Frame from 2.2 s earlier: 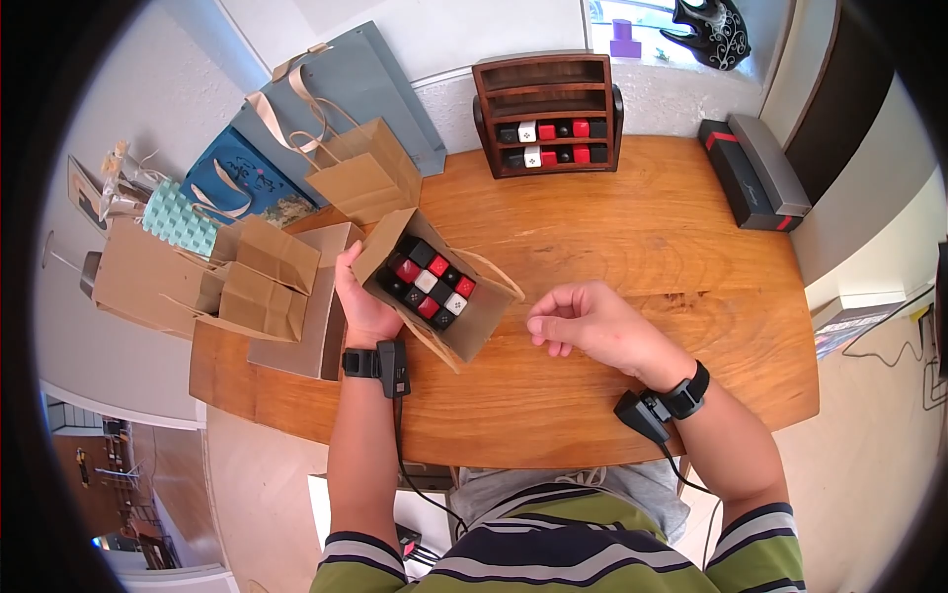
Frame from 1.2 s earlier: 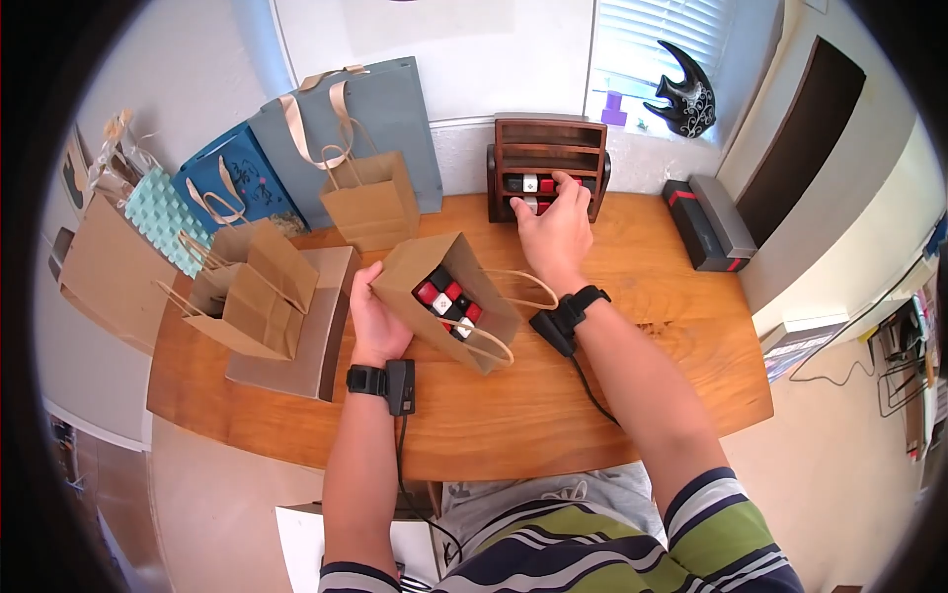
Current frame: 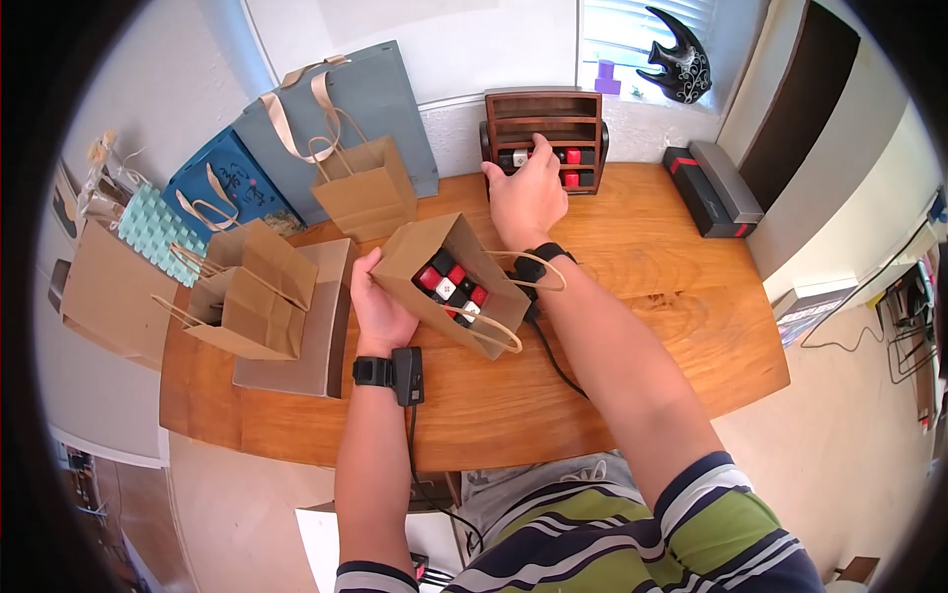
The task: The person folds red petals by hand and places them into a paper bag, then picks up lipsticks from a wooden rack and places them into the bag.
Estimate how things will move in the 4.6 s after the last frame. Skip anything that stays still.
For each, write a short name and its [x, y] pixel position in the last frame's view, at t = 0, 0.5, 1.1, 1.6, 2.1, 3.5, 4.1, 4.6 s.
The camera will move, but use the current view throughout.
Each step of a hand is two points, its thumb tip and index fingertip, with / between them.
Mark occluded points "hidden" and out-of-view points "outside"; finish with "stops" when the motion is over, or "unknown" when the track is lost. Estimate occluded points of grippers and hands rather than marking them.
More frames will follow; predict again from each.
brown paper bag with twine handles: [449, 285] [450, 286] [450, 285] [450, 285] [449, 285] [429, 290] [436, 266] [437, 262]
bunch of black, white and red lipsticks: [520, 157] [522, 158] [522, 160] [520, 162] [519, 165] [521, 318] [486, 280] [476, 273]
right hand: [492, 168]/[541, 140] [504, 167]/[543, 140] [504, 172]/[543, 145] [501, 177]/[527, 154] [501, 173]/[523, 155] [552, 351]/[554, 311] [515, 301]/[517, 270] [482, 311]/[492, 271]

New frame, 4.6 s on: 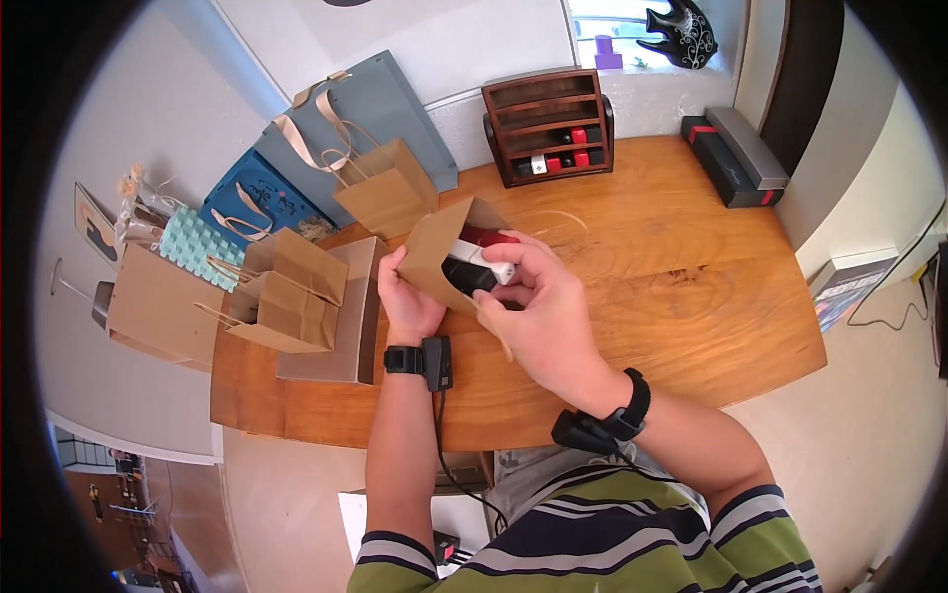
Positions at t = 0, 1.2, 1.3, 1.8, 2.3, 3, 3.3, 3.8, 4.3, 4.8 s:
brown paper bag with twine handles: [450, 252] [449, 269] [456, 268] [443, 275] [422, 256] [431, 261] [426, 256] [462, 283] [462, 280] [470, 287]
bunch of black, white and red lipsticks: [478, 259] [437, 256] [433, 253] [422, 257] hidden hidden hidden [441, 263] [437, 259] [456, 282]
right hand: [479, 294]/[486, 256] [503, 306]/[490, 293] [510, 318]/[501, 310] [518, 350]/[499, 311] [460, 309]/[441, 278] [443, 299]/[428, 278] [453, 300]/[439, 275] [597, 139]/[608, 128] [560, 147]/[594, 126] [546, 145]/[595, 126]

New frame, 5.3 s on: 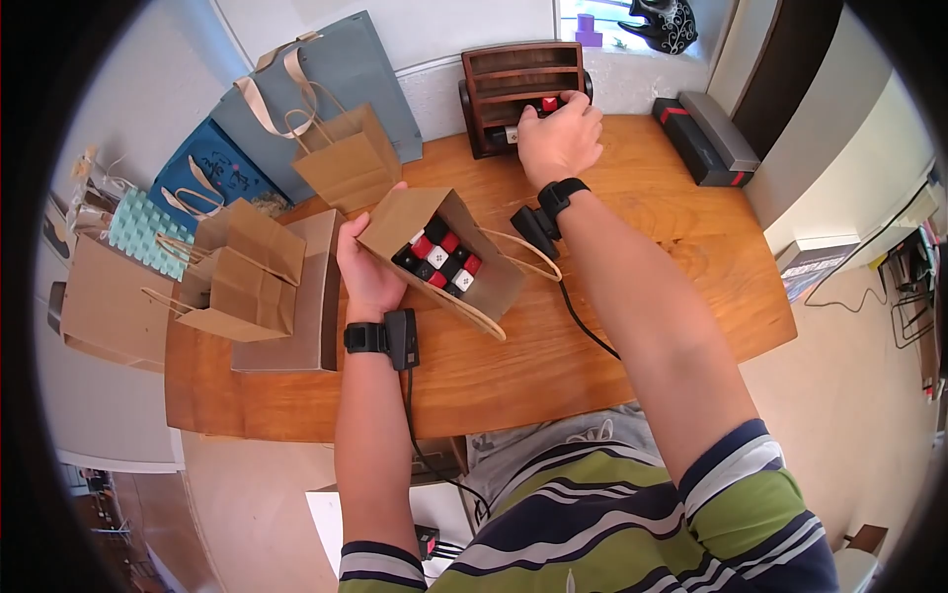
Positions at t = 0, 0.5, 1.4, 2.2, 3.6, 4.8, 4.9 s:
brown paper bag with twine handles: [438, 256] [438, 256] [439, 253] [431, 253] [421, 245] [414, 239] [416, 238]
bunch of black, white and red lipsticks: [421, 248] [423, 248] [426, 250] [401, 227] [398, 228] hidden hidden
bunch of one red and two black lipsticks: [550, 105] [545, 107] [544, 106] [571, 169] [542, 284] [466, 253] [471, 245]
right hand: [532, 113]/[567, 99] [524, 111]/[553, 102] [525, 111]/[546, 100] [571, 177]/[584, 163] [548, 321]/[563, 283] [484, 284]/[488, 245] [477, 275]/[486, 233]

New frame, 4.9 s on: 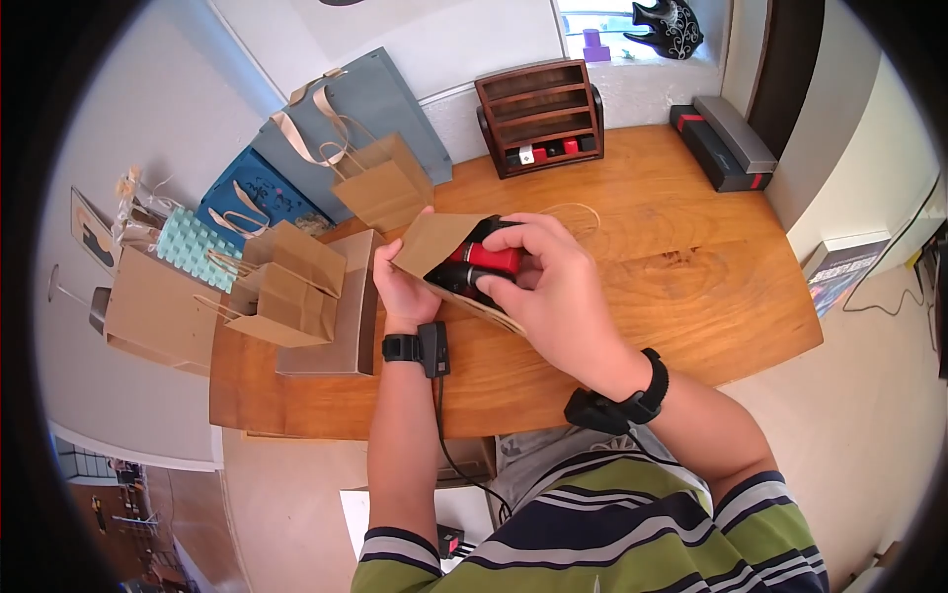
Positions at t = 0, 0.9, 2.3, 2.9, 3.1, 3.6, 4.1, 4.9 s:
bunch of one red and two black lipsticks: [481, 259] [449, 241] [425, 239] [443, 262] [464, 265] [449, 256] [436, 253] hidden
left hand: [393, 240]/[429, 208] [385, 233]/[421, 202] [382, 239]/[416, 225] [388, 234]/[423, 207] [392, 235]/[431, 208] [390, 234]/[429, 206] [393, 236]/[436, 208] [394, 235]/[439, 209]
right hand: [486, 286]/[491, 249] [434, 250]/[443, 230] [457, 234]/[441, 244] [447, 247]/[436, 245] [459, 263]/[451, 245] [447, 270]/[437, 235] [445, 269]/[429, 259] [438, 267]/[426, 276]

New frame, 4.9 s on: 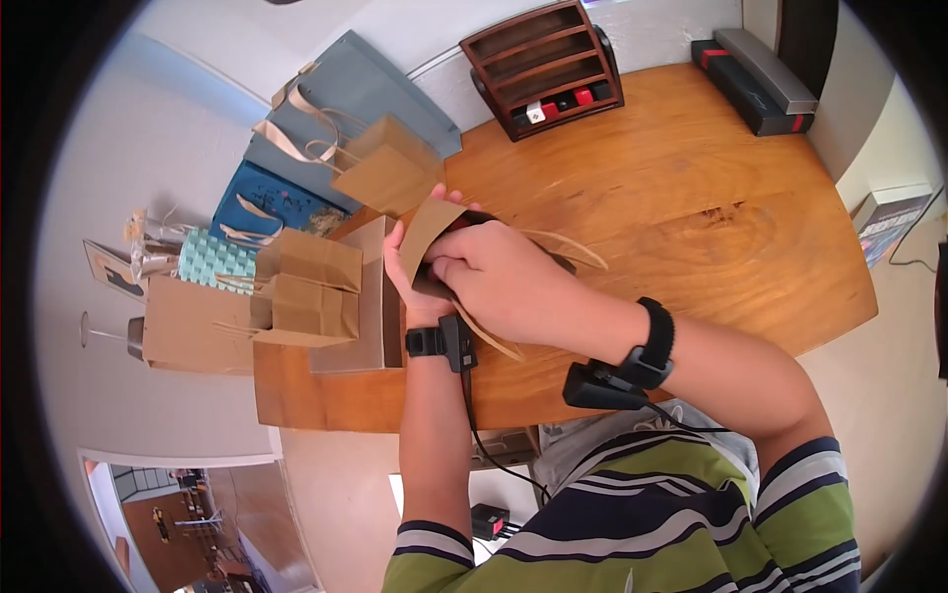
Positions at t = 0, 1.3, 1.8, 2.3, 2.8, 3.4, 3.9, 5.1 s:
brown paper bag with twine handles: [437, 245] [487, 249] [472, 226] [526, 262] [573, 230] [570, 231] [568, 246] [559, 214]
left hand: [397, 226]/[442, 188] [393, 222]/[430, 188] [417, 213]/[455, 185] [428, 208]/[497, 189] [445, 201]/[516, 179] [446, 215]/[514, 173] [439, 232]/[508, 172] [446, 212]/[507, 179]
right hand: [437, 262]/[428, 272] [537, 346]/[543, 200] [429, 139]/[411, 104] [489, 148]/[468, 130] [693, 159]/[670, 153] [629, 173]/[598, 167] [648, 172]/[594, 180] [645, 157]/[589, 168]

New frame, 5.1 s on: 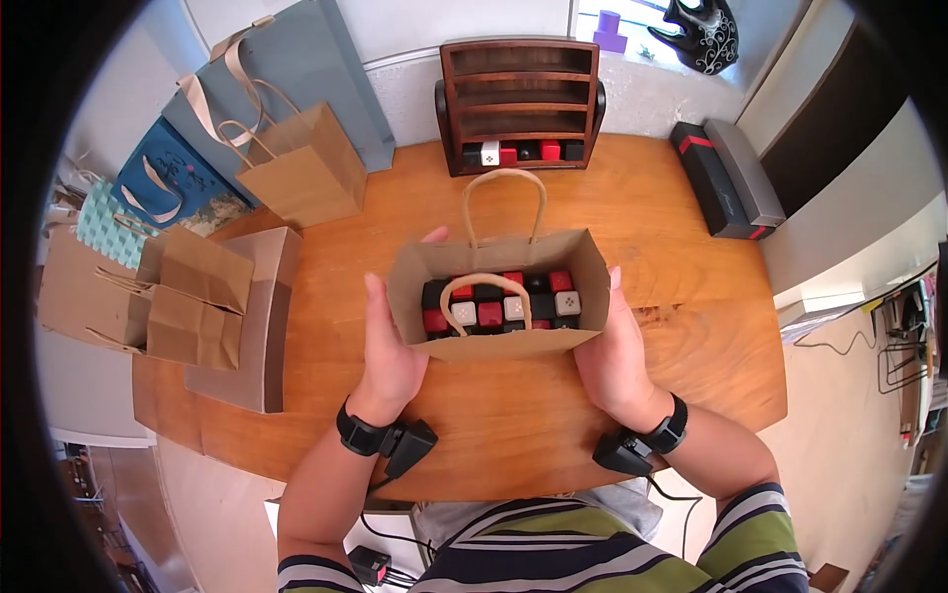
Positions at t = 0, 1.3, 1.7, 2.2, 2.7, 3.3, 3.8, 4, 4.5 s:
left hand: [363, 268]/[443, 234] [369, 267]/[456, 241] [367, 264]/[459, 248] [383, 271]/[460, 254] stops
right hand: [619, 263]/[547, 251] [608, 183]/[594, 184] [548, 158]/[595, 138] [532, 157]/[576, 143] [540, 163]/[565, 144] [538, 160]/[563, 149] [545, 163]/[561, 144] [548, 161]/[565, 144] [530, 161]/[562, 147]

